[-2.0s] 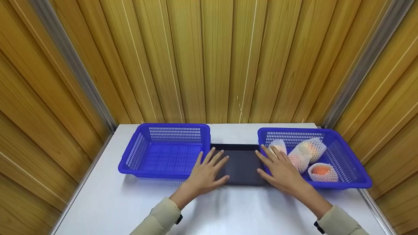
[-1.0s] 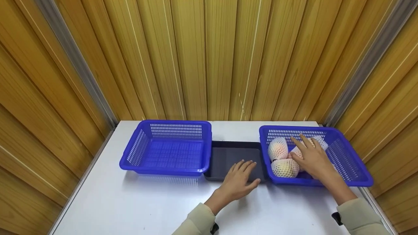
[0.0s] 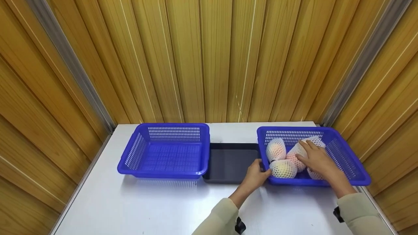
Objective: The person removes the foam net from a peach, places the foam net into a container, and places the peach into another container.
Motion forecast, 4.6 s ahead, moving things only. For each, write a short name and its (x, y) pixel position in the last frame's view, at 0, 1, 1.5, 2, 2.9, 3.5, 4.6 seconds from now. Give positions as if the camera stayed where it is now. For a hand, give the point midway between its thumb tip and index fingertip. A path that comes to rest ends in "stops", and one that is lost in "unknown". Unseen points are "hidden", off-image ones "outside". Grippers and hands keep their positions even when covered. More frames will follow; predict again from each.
pink-orange peach: (296, 159) (296, 160) (296, 160) (295, 160) (294, 161) (299, 152) (293, 149)
white foam net: (296, 158) (296, 159) (296, 160) (295, 160) (294, 161) (299, 152) (293, 149)
right hand: (301, 151) (294, 155) (295, 157) (296, 162) (292, 163) (297, 151) (291, 150)

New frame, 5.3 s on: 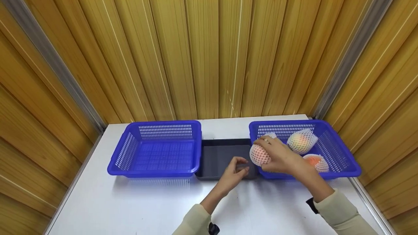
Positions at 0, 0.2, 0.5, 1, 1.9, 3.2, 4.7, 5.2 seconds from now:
pink-orange peach: (261, 154) (255, 159) (244, 174) (237, 195) (231, 195) (231, 194) (231, 163) (224, 158)
white foam net: (261, 154) (255, 159) (244, 174) (237, 195) (231, 195) (230, 194) (227, 165) (221, 160)
left hand: (251, 167) (243, 169) (232, 175) (224, 180) (216, 181) (212, 181) (214, 171) (214, 164)
right hand: (262, 156) (256, 162) (245, 178) (238, 198) (228, 195) (225, 197) (229, 164) (222, 158)

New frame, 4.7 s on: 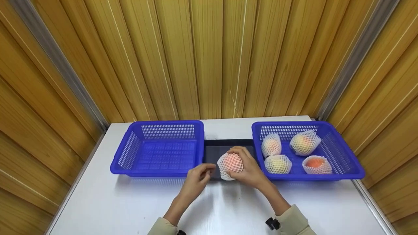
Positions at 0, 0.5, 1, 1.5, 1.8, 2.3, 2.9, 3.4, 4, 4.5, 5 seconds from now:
pink-orange peach: (233, 163) (226, 159) (224, 155) (224, 154) (224, 154) (223, 154) (219, 156) (212, 158) (204, 154) (190, 150) (187, 153)
white foam net: (230, 166) (224, 160) (221, 158) (221, 157) (221, 157) (220, 157) (220, 157) (221, 156) (226, 155) (230, 156) (227, 160)
left hand: (217, 171) (216, 165) (215, 160) (221, 160) (223, 159) (222, 159) (221, 161) (218, 161) (210, 158) (197, 153) (194, 156)
right hand: (231, 165) (225, 159) (222, 156) (223, 153) (223, 153) (222, 152) (225, 153) (227, 155) (234, 154) (239, 153) (234, 157)

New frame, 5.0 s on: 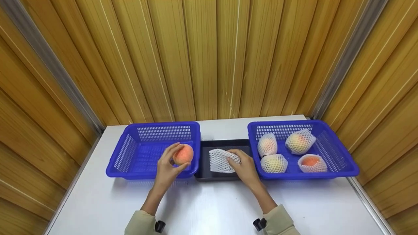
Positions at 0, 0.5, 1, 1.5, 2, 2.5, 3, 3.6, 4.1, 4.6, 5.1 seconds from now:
pink-orange peach: (184, 154) (182, 155) (182, 157) (182, 159) (182, 160) (182, 161) (178, 163) (174, 164) (171, 165) stops
left hand: (190, 157) (190, 157) (190, 159) (189, 159) (190, 162) (189, 163) (185, 162) (189, 158) (206, 157) (219, 163) (230, 165)
right hand: (231, 157) (229, 158) (230, 160) (230, 161) (229, 161) (228, 160) (227, 160) (228, 157) (236, 150) (255, 150) (282, 152)

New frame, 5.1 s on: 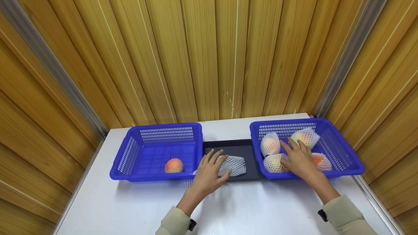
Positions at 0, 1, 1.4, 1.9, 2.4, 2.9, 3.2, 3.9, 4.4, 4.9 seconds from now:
peach wrapped in white foam net: (319, 162) (319, 162) (319, 162) (315, 161) (313, 163) (312, 164) (311, 163) (311, 160) (302, 151) (293, 148)
left hand: (232, 166) (254, 167) (260, 166) (265, 163) stops
right hand: (285, 151) (309, 158) (310, 158) (310, 159) (309, 162) (310, 164) (310, 164) (309, 160) (299, 151) (291, 149)

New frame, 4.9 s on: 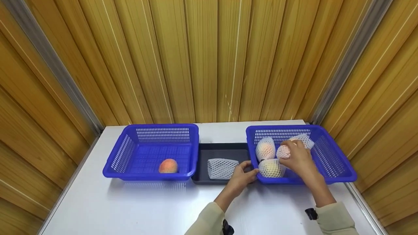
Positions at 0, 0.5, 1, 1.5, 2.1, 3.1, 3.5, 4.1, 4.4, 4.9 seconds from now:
peach wrapped in white foam net: (287, 154) (279, 154) (267, 160) (256, 167) (239, 184) (224, 199) (222, 193) (221, 189) stops
left hand: (261, 169) (261, 169) (253, 167) (236, 171) (228, 173) (217, 182) (213, 184) (210, 187) stops
right hand: (285, 155) (276, 157) (264, 163) (254, 171) (238, 191) (219, 200) (218, 193) (218, 191) (220, 193) (223, 183)

